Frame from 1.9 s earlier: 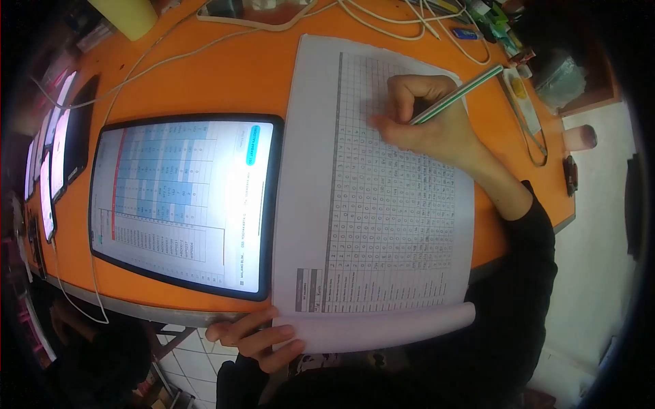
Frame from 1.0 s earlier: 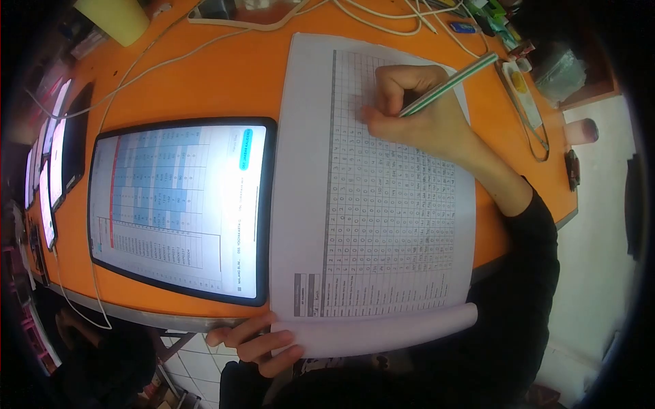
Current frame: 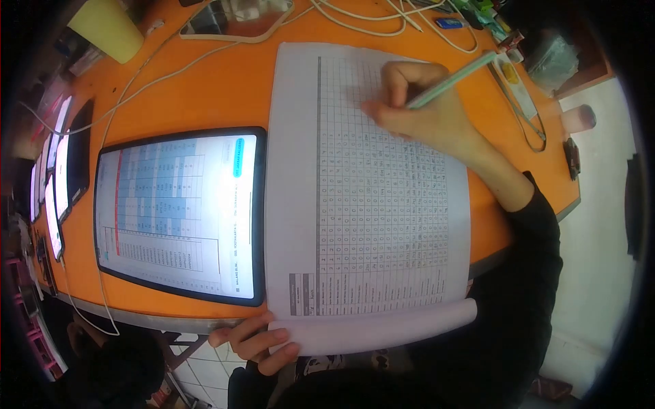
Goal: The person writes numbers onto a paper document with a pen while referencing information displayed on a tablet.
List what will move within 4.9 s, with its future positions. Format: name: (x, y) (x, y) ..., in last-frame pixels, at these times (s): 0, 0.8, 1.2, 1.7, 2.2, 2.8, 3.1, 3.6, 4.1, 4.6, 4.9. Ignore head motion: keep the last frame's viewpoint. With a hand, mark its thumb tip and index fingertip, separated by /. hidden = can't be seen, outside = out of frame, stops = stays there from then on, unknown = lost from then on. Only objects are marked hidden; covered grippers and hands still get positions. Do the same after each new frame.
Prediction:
green and white striped pen: (444, 86) (458, 100) (461, 107) (459, 102) (502, 124) (497, 126) (500, 122) (502, 121) (494, 119) (488, 117) (486, 116)
left hand: (327, 335)/(289, 349) (330, 329)/(289, 347) (331, 326)/(291, 346) (330, 325)/(290, 346) (331, 318)/(293, 346) (327, 320)/(291, 347) (327, 316)/(289, 346) (328, 316)/(290, 345) (328, 323)/(290, 348) (326, 325)/(290, 348) (327, 329)/(287, 348)
right hand: (370, 115)/(410, 119) (387, 128)/(427, 128) (394, 129)/(433, 132) (395, 122)/(433, 125) (441, 131)/(472, 138) (442, 135)/(472, 143) (444, 130)/(475, 138) (442, 123)/(476, 133) (437, 125)/(470, 135) (428, 127)/(460, 135) (425, 127)/(457, 135)

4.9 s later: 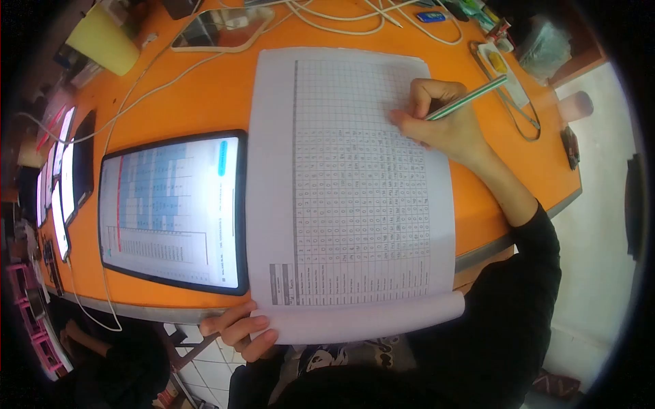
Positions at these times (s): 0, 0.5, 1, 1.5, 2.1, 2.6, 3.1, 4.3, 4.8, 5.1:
green and white striped pen: (460, 102) (416, 82) (220, 211) (328, 35) (323, 41) (231, 203) (283, 75) (313, 52) (233, 212) (236, 220)
left hand: (306, 319)/(266, 335) (277, 328)/(275, 328) (283, 332)/(276, 333) (293, 335)/(282, 336) (292, 338)/(281, 337) (292, 336)/(277, 336) (294, 336)/(277, 336) (294, 339)/(276, 337) stops
right hand: (397, 118)/(431, 124) (415, 18)/(342, 80) (195, 208)/(188, 190) (291, 5)/(280, 13) (272, 5)/(269, 14) (201, 177)/(190, 168) (227, 39)/(225, 45) (259, 25)/(248, 27) (211, 225)/(199, 189) (216, 247)/(211, 200)

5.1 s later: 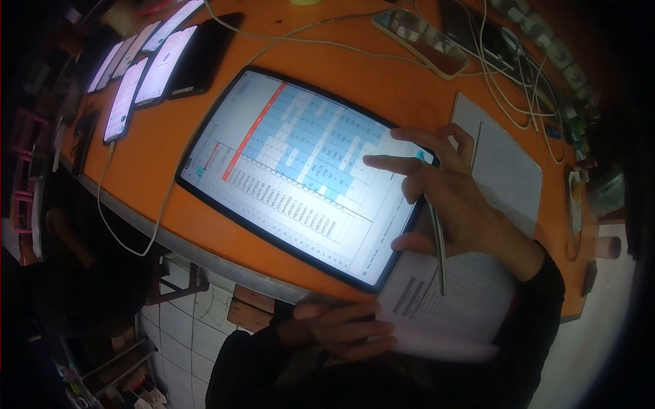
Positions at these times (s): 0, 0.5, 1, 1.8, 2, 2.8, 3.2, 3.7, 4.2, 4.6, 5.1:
green and white striped pen: (437, 233) (436, 243) (438, 249) (536, 171) (526, 183) (525, 167) (529, 167) (530, 169) (532, 169) stops
right hand: (391, 243)/(417, 202) (392, 262)/(418, 219) (397, 273)/(420, 228) (515, 143)/(512, 145) (477, 165)/(498, 164) (475, 156)/(501, 172) (478, 156)/(504, 172) (480, 162)/(505, 175) (484, 161)/(508, 175) stops

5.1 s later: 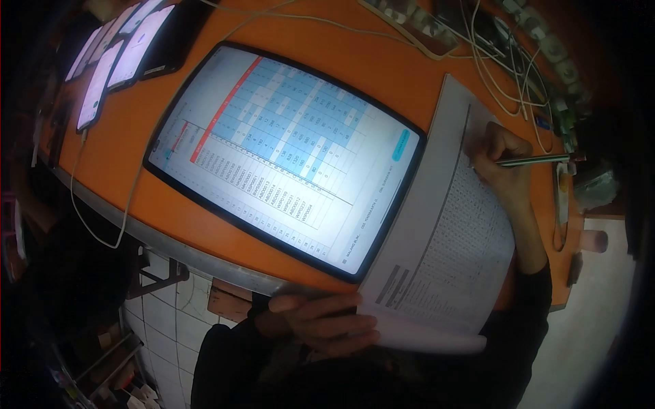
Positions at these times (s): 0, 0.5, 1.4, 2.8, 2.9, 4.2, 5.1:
green and white striped pen: (526, 161) (529, 163) (530, 165) (531, 169) (530, 170) (535, 172) (537, 175)
right hand: (475, 147)/(501, 164) (478, 151)/(503, 164) (479, 156)/(505, 168) (479, 161)/(505, 173) (480, 160)/(504, 173) (486, 162)/(510, 174) (490, 164)/(513, 178)

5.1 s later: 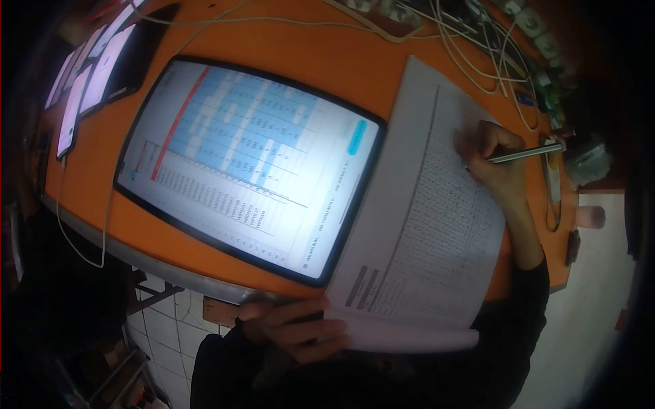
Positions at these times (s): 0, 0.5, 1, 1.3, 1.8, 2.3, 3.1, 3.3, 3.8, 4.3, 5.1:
green and white striped pen: (520, 154) (519, 157) (522, 158) (520, 158) (522, 158) (522, 158) (525, 166) stops
right hand: (465, 147)/(492, 160) (466, 147)/(492, 160) (466, 151)/(494, 164) (465, 153)/(493, 166) (466, 152)/(494, 165) (467, 151)/(494, 164) (473, 149)/(495, 155) (471, 152)/(497, 164) (471, 156)/(499, 166) stops

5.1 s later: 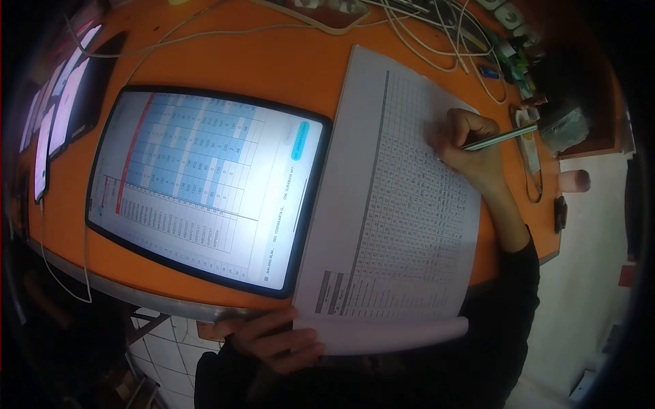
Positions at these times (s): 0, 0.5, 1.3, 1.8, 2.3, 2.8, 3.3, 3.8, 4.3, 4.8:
green and white striped pen: (493, 140) (499, 146) (502, 160) (502, 148) stops
left hand: (325, 363)/(317, 352) (327, 360)/(319, 349) (328, 360)/(319, 351) (342, 352)/(315, 350) (343, 345)/(313, 346) (344, 348)/(313, 348) (338, 346)/(311, 351) (338, 344)/(316, 350) (339, 363)/(309, 350) (344, 351)/(310, 348)
right hand: (435, 141)/(467, 146) (445, 141)/(475, 149) (446, 145)/(474, 155) stops

